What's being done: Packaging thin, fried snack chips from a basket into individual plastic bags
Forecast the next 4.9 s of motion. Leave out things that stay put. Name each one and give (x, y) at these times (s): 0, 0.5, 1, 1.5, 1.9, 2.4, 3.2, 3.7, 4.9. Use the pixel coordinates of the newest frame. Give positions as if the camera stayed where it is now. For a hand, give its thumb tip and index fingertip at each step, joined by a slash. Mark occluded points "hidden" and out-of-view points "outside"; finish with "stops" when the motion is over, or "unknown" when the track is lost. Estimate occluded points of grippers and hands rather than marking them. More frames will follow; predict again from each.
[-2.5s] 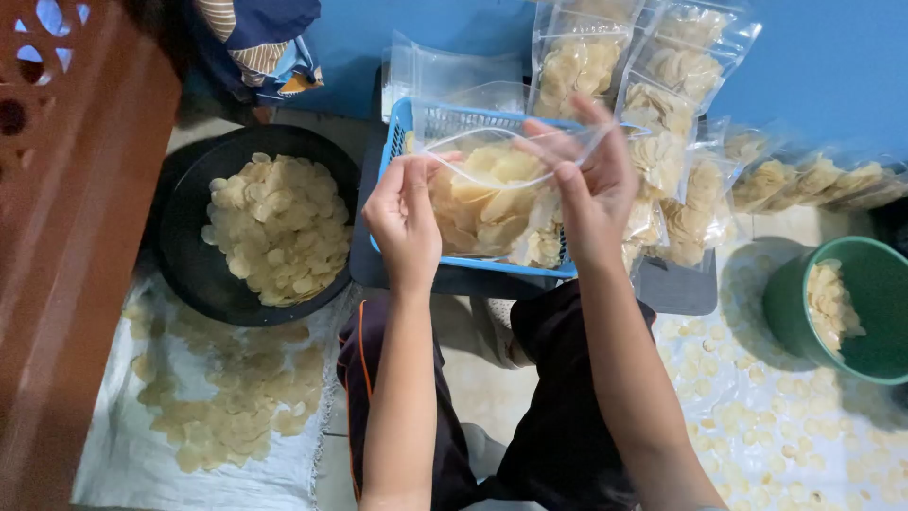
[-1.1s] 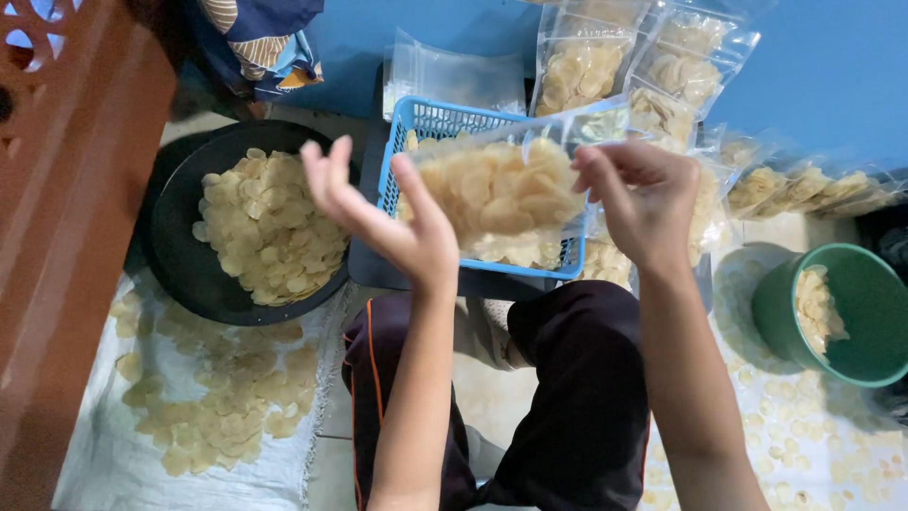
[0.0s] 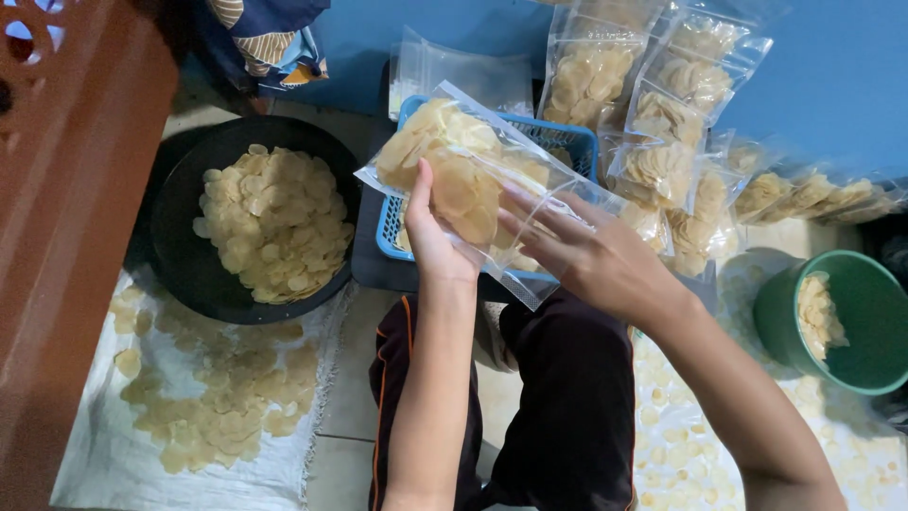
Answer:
clear zip bag of chips: (480, 185) (481, 182) (494, 181) (488, 179) (485, 176) (491, 179) (481, 162) (523, 172) (466, 193)
left hand: (422, 154)/(445, 155) (425, 150)/(448, 151) (447, 154)/(468, 156) (430, 168)/(460, 150) (431, 166)/(460, 151) (437, 165)/(465, 149) (432, 160)/(461, 144) (412, 142)/(344, 135) (440, 183)/(462, 125)
right hand: (524, 241)/(498, 212) (541, 300)/(535, 211) (510, 311)/(523, 174) (504, 357)/(504, 217) (505, 337)/(502, 214) (494, 320)/(481, 195) (497, 321)/(507, 200) (545, 145)/(539, 143) (489, 162)/(485, 152)

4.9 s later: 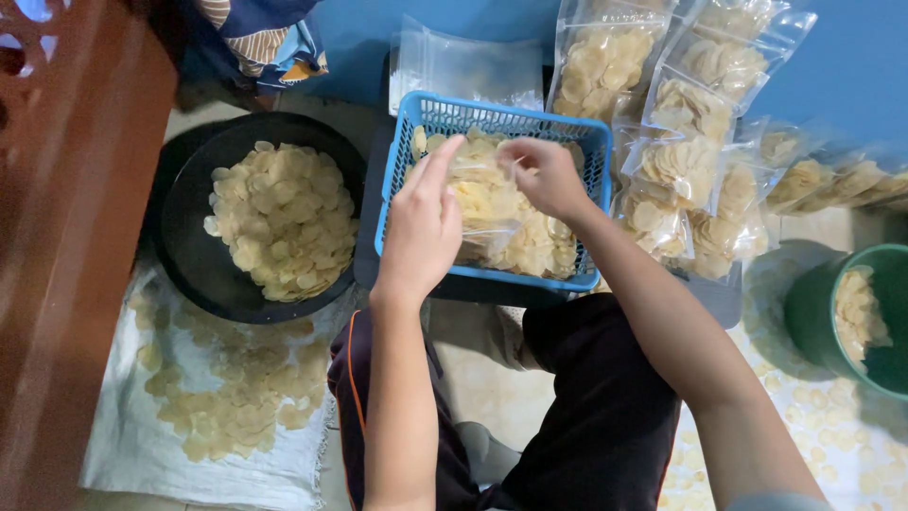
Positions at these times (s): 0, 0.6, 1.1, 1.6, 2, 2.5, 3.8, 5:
clear zip bag of chips: (475, 202) (447, 223) (452, 225) (462, 235) (463, 242) (466, 241) (460, 225) (461, 232)
left hand: (443, 198)/(466, 136) (407, 210)/(428, 161) (421, 208)/(433, 156) (440, 207)/(445, 155) (441, 207)/(443, 153) (439, 206)/(443, 152) (432, 207)/(434, 153) (436, 215)/(434, 157)
right hand: (503, 164)/(498, 153) (495, 203)/(484, 193) (509, 190)/(511, 181) (478, 199)/(481, 195) (467, 208)/(467, 208) (463, 209)/(463, 215) (515, 180)/(507, 162) (529, 165)/(539, 138)

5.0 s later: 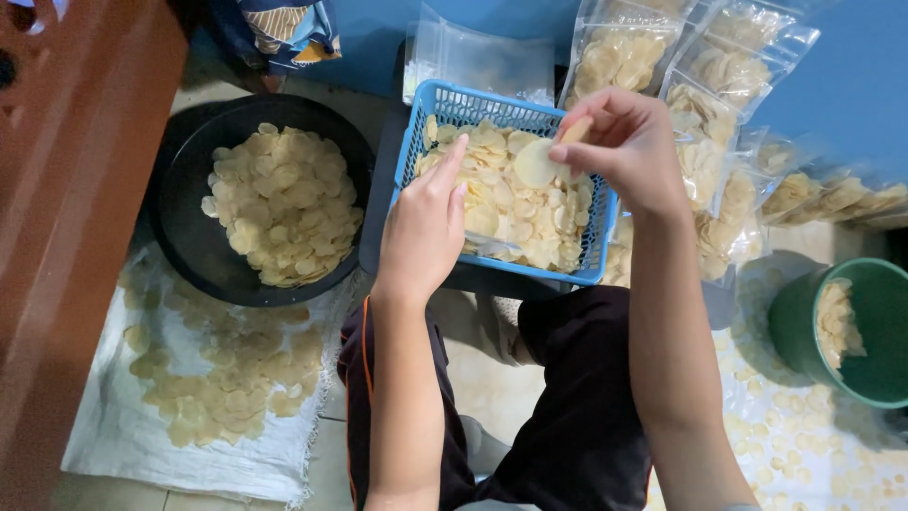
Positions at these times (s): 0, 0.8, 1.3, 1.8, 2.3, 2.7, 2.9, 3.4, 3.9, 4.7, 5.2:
right hand: (554, 151)/(566, 125) (500, 185)/(489, 181) (548, 177)/(556, 161) (554, 154)/(555, 147) (550, 151)/(556, 139) (478, 194)/(479, 180) (511, 146)/(511, 134) (569, 203)/(562, 194) (559, 194)/(562, 184) (536, 156)/(545, 137) (563, 142)/(547, 129)

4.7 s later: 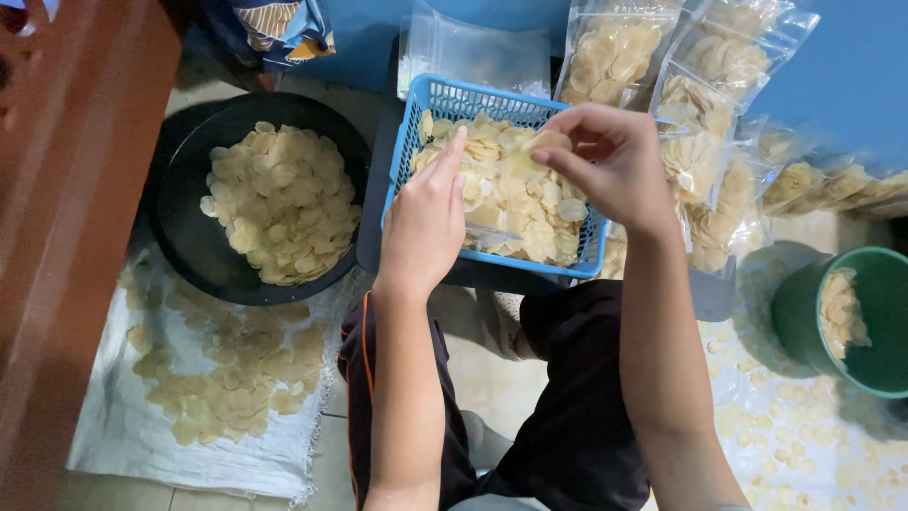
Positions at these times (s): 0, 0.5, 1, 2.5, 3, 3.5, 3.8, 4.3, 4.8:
right hand: (532, 154)/(541, 135) (559, 139)/(543, 127) (571, 201)/(574, 194) (509, 224)/(526, 204) (526, 184)/(527, 172) (516, 190)/(499, 176) (550, 172)/(545, 163) (514, 209)/(527, 193) (522, 192)/(514, 176)

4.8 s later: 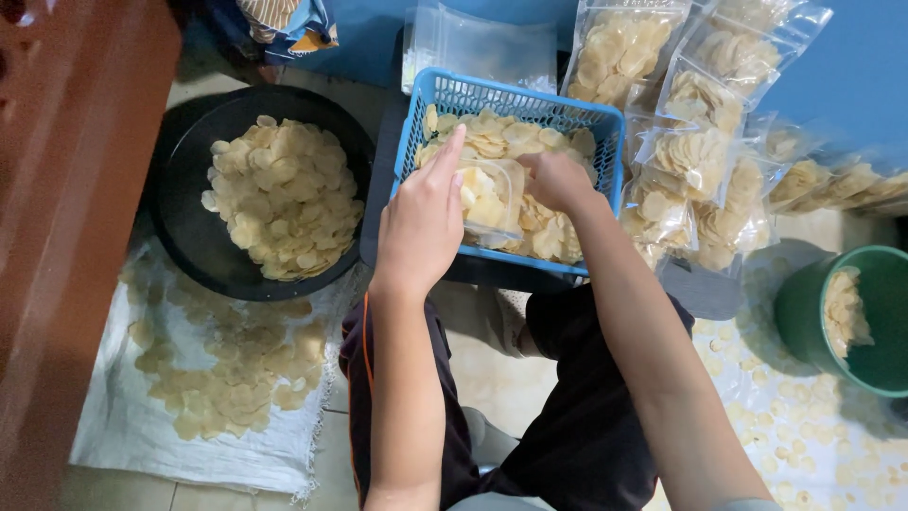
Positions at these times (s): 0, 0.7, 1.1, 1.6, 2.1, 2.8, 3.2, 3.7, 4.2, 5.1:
right hand: (530, 183)/(522, 167) (520, 188)/(512, 170) (501, 174)/(495, 169) (553, 243)/(536, 222) (564, 185)/(565, 168) (523, 157)/(507, 150) (573, 228)/(562, 208) (563, 227)/(558, 210) (568, 198)/(564, 195) (562, 124)/(567, 116)

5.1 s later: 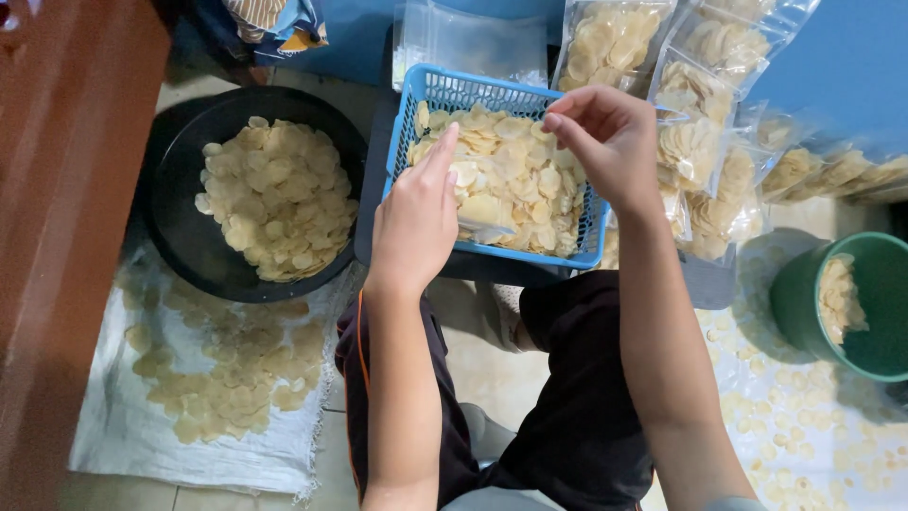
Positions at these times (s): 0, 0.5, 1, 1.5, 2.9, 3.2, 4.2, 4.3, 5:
right hand: (545, 121)/(549, 113) (543, 196)/(551, 185) (549, 196)/(546, 182) (502, 161)/(500, 139) (538, 137)/(543, 116) (509, 160)/(493, 154) (546, 129)/(540, 117) (539, 170)/(532, 151) (526, 151)/(532, 141)

